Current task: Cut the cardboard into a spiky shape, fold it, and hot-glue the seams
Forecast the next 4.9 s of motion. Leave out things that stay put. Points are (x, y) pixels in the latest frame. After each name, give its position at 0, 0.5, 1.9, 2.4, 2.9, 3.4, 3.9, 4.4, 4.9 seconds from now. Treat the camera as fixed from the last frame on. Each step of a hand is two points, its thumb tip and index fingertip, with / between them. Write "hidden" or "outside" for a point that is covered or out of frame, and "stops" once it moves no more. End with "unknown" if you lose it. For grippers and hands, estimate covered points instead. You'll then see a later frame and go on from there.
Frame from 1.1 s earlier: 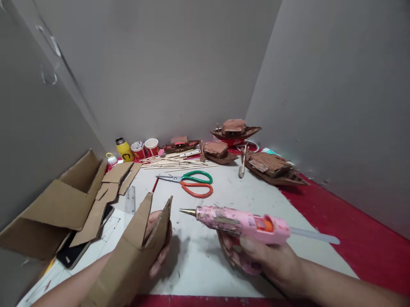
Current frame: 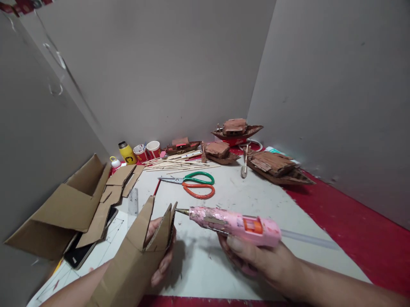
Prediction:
pink hot glue gun: (234, 225) (233, 231) (236, 201) (221, 214) (229, 202) (225, 200) (228, 202) (260, 217) (236, 236)
spiky cardboard cutout: (133, 260) (132, 262) (183, 229) (183, 229) (183, 229) (183, 229) (177, 273) (162, 252) (134, 257)
left hand: (163, 224)/(172, 238) (163, 221)/(172, 238) (171, 230)/(164, 239) (264, 296)/(262, 244) (243, 274)/(245, 272) (254, 271)/(247, 279) (180, 226)/(174, 228) (173, 212)/(178, 220) (165, 219)/(177, 236)
right hand: (225, 238)/(225, 260) (221, 245)/(215, 265) (220, 214)/(221, 228) unknown

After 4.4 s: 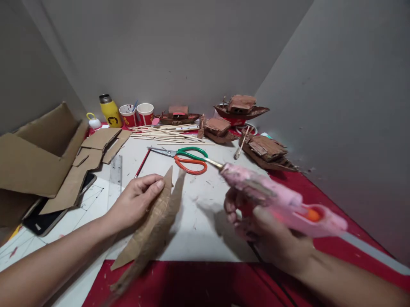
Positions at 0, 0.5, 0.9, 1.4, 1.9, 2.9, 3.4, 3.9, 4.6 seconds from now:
pink hot glue gun: (277, 198) (248, 216) (250, 209) (246, 215) (246, 217) (236, 248) (234, 253) (238, 258) (227, 255)
spiky cardboard cutout: (152, 229) (116, 238) (113, 247) (110, 245) (106, 246) (106, 247) stops
left hand: (166, 184)/(169, 193) (155, 192)/(169, 211) (153, 190)/(168, 213) (150, 186)/(165, 211) (147, 190)/(162, 210) (153, 191)/(163, 211) (151, 185)/(163, 206) (152, 187)/(164, 203) (151, 192)/(165, 204)
right hand: (242, 204)/(228, 205) (228, 229)/(209, 221) (224, 223)/(203, 194) (223, 231)/(203, 208) (223, 234)/(217, 234) (218, 258)/(231, 262) (218, 263)/(237, 268) (217, 269)/(228, 265) (206, 257)/(222, 257)

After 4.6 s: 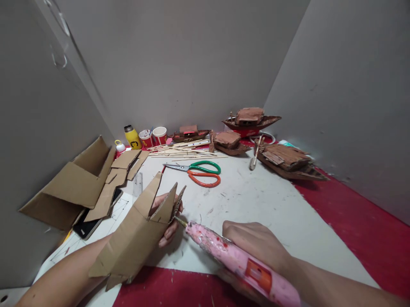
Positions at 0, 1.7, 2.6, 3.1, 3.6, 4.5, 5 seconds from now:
pink hot glue gun: (237, 262) (239, 241) (234, 258) (244, 243) (238, 223) (236, 234) (234, 234)
right hand: (216, 261)/(233, 264) (218, 242)/(226, 241) (211, 254)/(232, 258) (218, 244)/(227, 248) (217, 234)/(198, 220) (217, 243)/(226, 253) (213, 243)/(218, 252)

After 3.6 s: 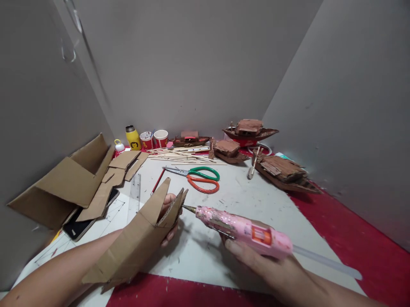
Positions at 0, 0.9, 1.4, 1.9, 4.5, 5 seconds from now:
pink hot glue gun: (243, 230) (240, 242) (238, 241) (246, 215) (234, 208) (262, 196)
spiky cardboard cutout: (138, 240) (136, 240) (135, 240) (136, 236) (177, 263) (147, 233)
right hand: (223, 240)/(201, 226) (221, 250)/(228, 261) (217, 249)/(221, 260) (231, 221)/(225, 240) (215, 218)/(227, 241) (246, 199)/(238, 215)

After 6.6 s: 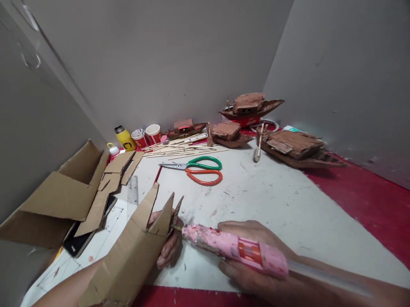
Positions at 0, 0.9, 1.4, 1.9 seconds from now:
pink hot glue gun: hidden (234, 253) (235, 238) (234, 244)
left hand: (160, 225)/(176, 219) (162, 212)/(164, 243) (161, 215)/(167, 235) (162, 215)/(169, 232)

